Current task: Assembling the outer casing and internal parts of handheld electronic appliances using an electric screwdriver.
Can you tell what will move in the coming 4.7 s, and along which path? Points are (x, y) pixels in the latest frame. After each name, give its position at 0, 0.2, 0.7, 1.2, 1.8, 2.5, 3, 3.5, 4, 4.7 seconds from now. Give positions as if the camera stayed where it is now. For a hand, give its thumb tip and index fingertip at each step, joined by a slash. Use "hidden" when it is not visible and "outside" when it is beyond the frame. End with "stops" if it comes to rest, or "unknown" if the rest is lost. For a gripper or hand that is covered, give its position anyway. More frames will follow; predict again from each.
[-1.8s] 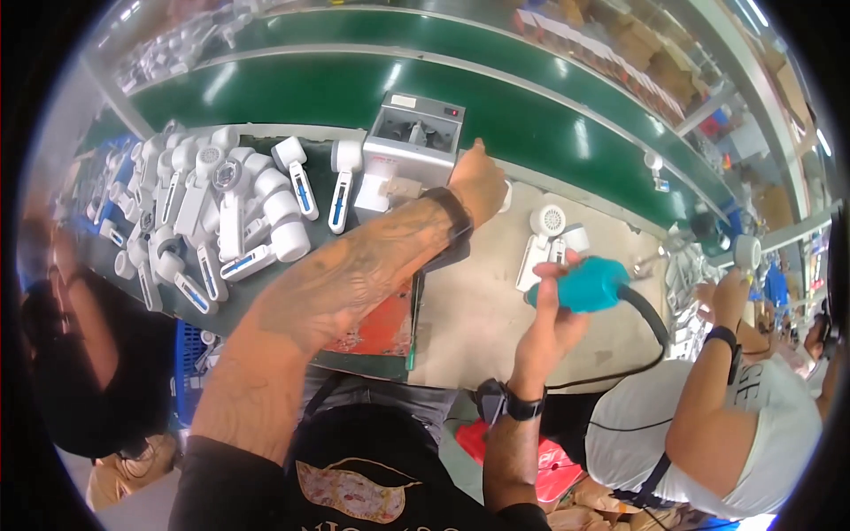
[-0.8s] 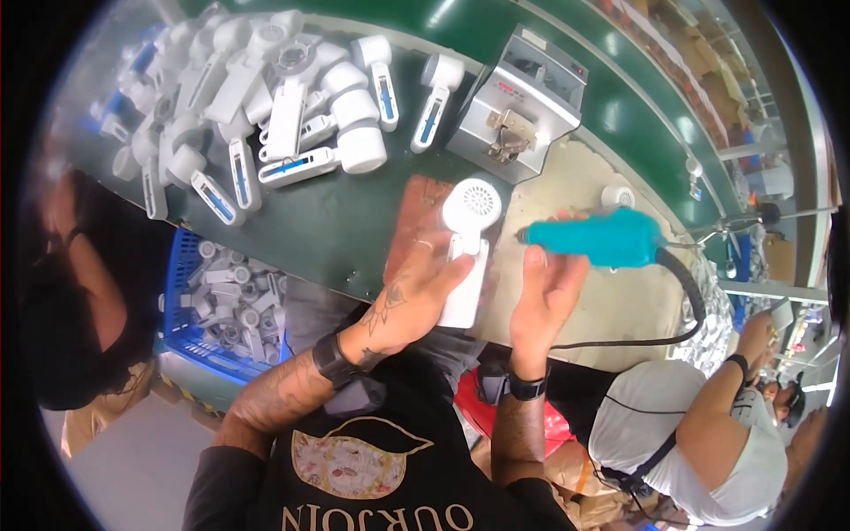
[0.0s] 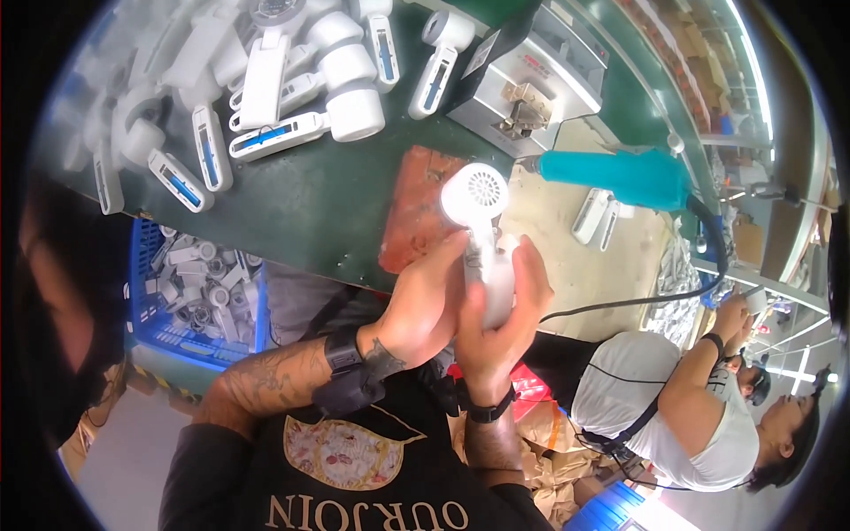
white fan handle cover: (499, 281) (548, 284) (505, 273) (494, 283) (487, 288) (495, 293) (481, 295) (486, 287) (487, 288) (504, 295)
right hand: (470, 283)/(515, 246) (524, 310)/(600, 284) (467, 273)/(518, 218) (465, 278)/(507, 230) (464, 279)/(504, 242) (471, 276)/(501, 250) (482, 285)/(474, 261) (493, 275)/(487, 256) (476, 287)/(478, 264) (480, 275)/(487, 263)

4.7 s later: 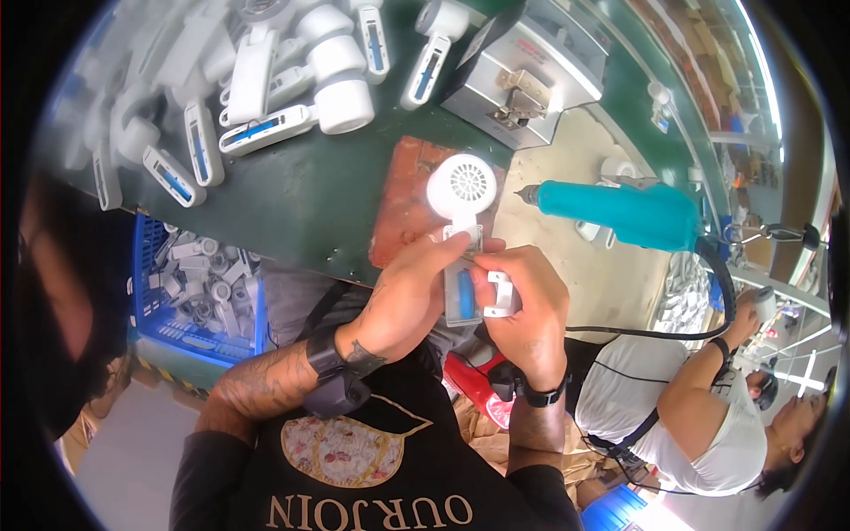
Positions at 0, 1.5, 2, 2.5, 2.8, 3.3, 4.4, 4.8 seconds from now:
teal electric screwdriver: (619, 211) (619, 211) (619, 211) (619, 211) (623, 201) (655, 292) (645, 248) (646, 250)
white handheld fan: (462, 232) (462, 234) (430, 211) (433, 180) (468, 191) (490, 211) (485, 231) (490, 227)
white fan handle cover: (499, 295) (469, 269) (454, 263) (439, 242) hidden hidden hidden hidden
left hand: (459, 232)/(488, 230) (436, 225)/(474, 223) (438, 213)/(457, 191) (453, 193)/(458, 172) (456, 214)/(461, 172) (480, 228)/(488, 196) (475, 242)/(491, 208) (480, 235)/(501, 198)
right hand: (475, 273)/(482, 260) (451, 272)/(488, 229) (431, 306)/(445, 285) (496, 274)/(513, 251) (586, 183)/(603, 154) (663, 298)/(620, 254) (627, 256)/(578, 170) (623, 255)/(578, 173)

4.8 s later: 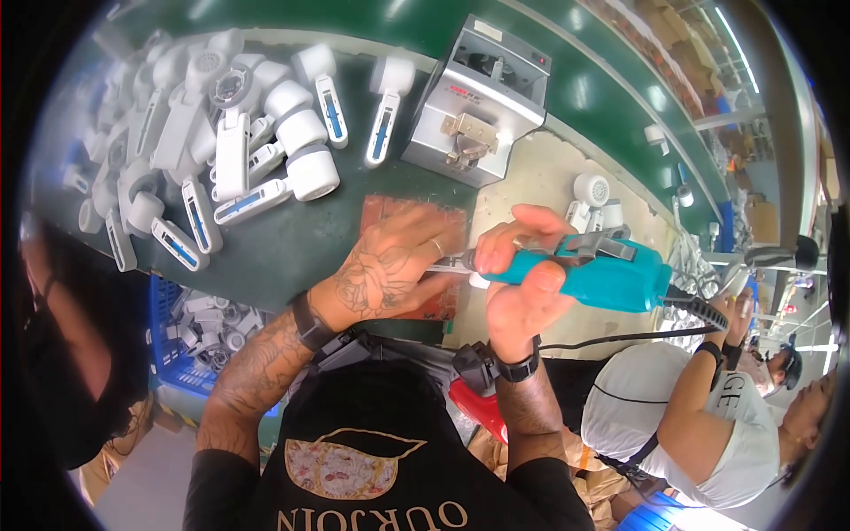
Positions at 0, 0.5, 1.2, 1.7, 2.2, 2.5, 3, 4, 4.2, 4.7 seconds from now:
teal electric screwdriver: (579, 271) (588, 119) (580, 210) (562, 206) (571, 114) (558, 117) (573, 260) (600, 338) (513, 338) (572, 360)
white handheld fan: (454, 265) (453, 249) (454, 247) (456, 247) (452, 248) (450, 244) (454, 250) (262, 163) (68, 164) hidden
left hand: (448, 275)/(460, 237) (447, 267)/(456, 228) (446, 265)/(456, 224) (447, 265)/(460, 222) (440, 254)/(454, 230) (436, 254)/(450, 221) (439, 261)/(456, 228) (253, 209)/(233, 171) (69, 183)/(61, 188) (117, 117)/(114, 93)
right hand: (550, 281)/(516, 205) (561, 91)/(529, 86) (556, 197)/(521, 173) (528, 195)/(506, 194) (533, 88)/(513, 88) (514, 95)/(493, 104) (550, 253)/(524, 217) (642, 367)/(587, 312) (601, 346)/(556, 307) (551, 375)/(527, 329)

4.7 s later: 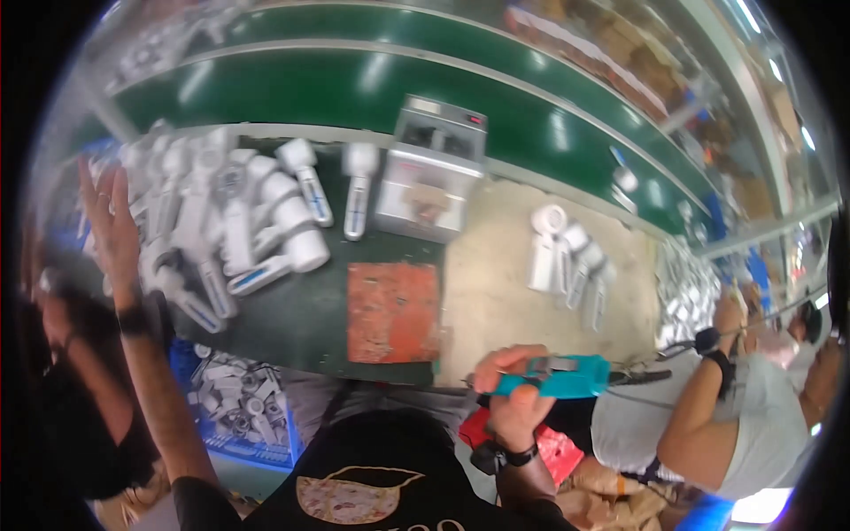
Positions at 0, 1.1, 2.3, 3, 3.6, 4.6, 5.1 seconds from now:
teal electric screwdriver: (547, 378) (553, 349) (525, 301) (489, 218) stops
white handheld fan: (546, 239) (458, 293) (440, 321) (452, 315) (431, 323) (398, 330) (410, 340)
white fan handle cover: (541, 265) (445, 299) (430, 322) (426, 347) (423, 369) (440, 355) (492, 306)
left hand: (144, 191)/(139, 168) (440, 310)/(453, 282) (437, 333)/(432, 308) (435, 323)/(432, 299) (417, 337)/(418, 329) (371, 330)/(407, 328) (389, 345)/(418, 341)
right hand: (527, 391)/(508, 359) (530, 363)/(511, 325) (485, 306)/(468, 263) (523, 314)/(555, 286) (443, 312)/(448, 276) (445, 354)/(456, 319) (455, 360)/(451, 343)

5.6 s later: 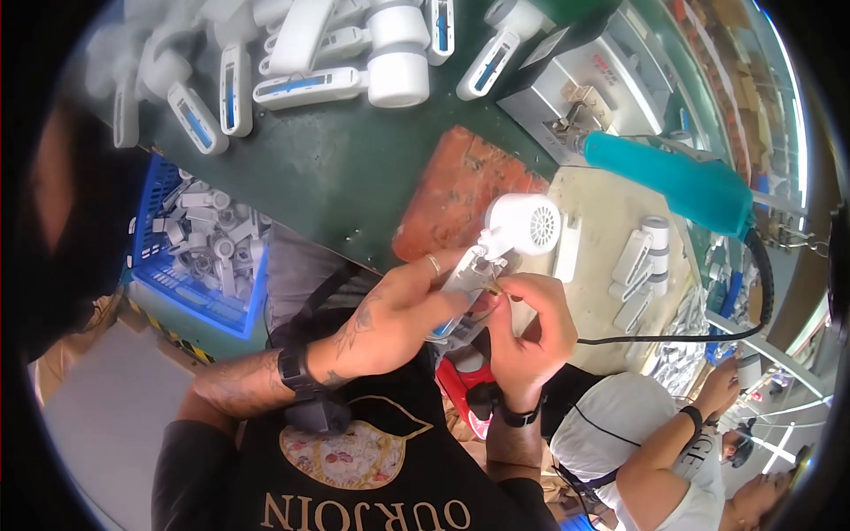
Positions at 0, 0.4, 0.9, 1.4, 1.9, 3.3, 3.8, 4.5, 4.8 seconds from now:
left hand: (458, 296)/(481, 260) (470, 310)/(476, 266) (468, 304)/(472, 248) (460, 302)/(472, 231) (461, 312)/(484, 233) (469, 309)/(484, 227) (461, 305)/(481, 242) (465, 298)/(476, 239) (457, 299)/(474, 240)

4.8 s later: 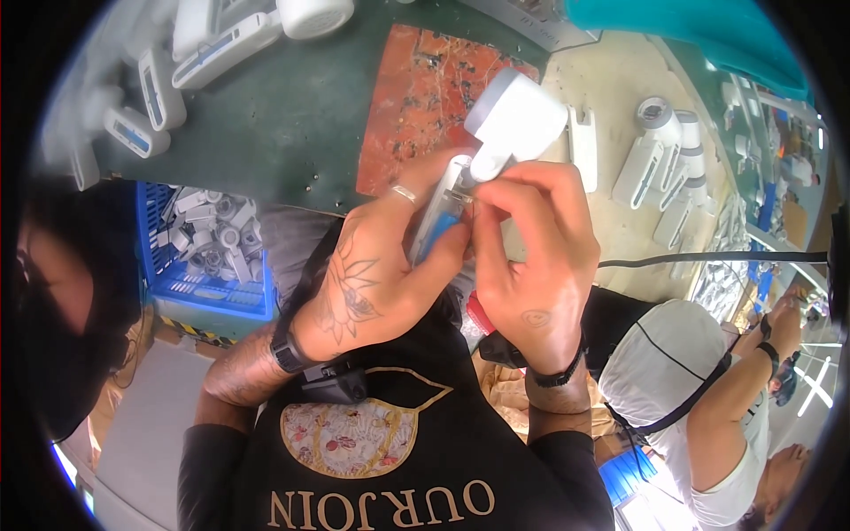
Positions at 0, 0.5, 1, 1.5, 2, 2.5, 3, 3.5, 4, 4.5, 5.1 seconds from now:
white handheld fan: (481, 163) (481, 164) (462, 162) (453, 166) (462, 175) (450, 177) (451, 189) (448, 191) (417, 147) (409, 167) (436, 150)
left hand: (449, 230)/(456, 153) (445, 204)/(449, 155) (425, 191)/(439, 155) (428, 195)/(438, 160) (428, 212)/(432, 192) (441, 217)/(435, 210) (443, 231)/(442, 219) (437, 229)/(440, 221) (403, 165)/(440, 133) (405, 190)/(415, 141) (426, 152)/(457, 154)
right hand: (489, 206)/(489, 194) (481, 211)/(478, 198) (495, 201)/(513, 121) (492, 185)/(526, 88) (493, 190)/(530, 81) (485, 193)/(530, 82) (489, 210)/(529, 94) (487, 201)/(505, 80) (454, 230)/(470, 174) (439, 250)/(462, 183) (532, 183)/(563, 147)

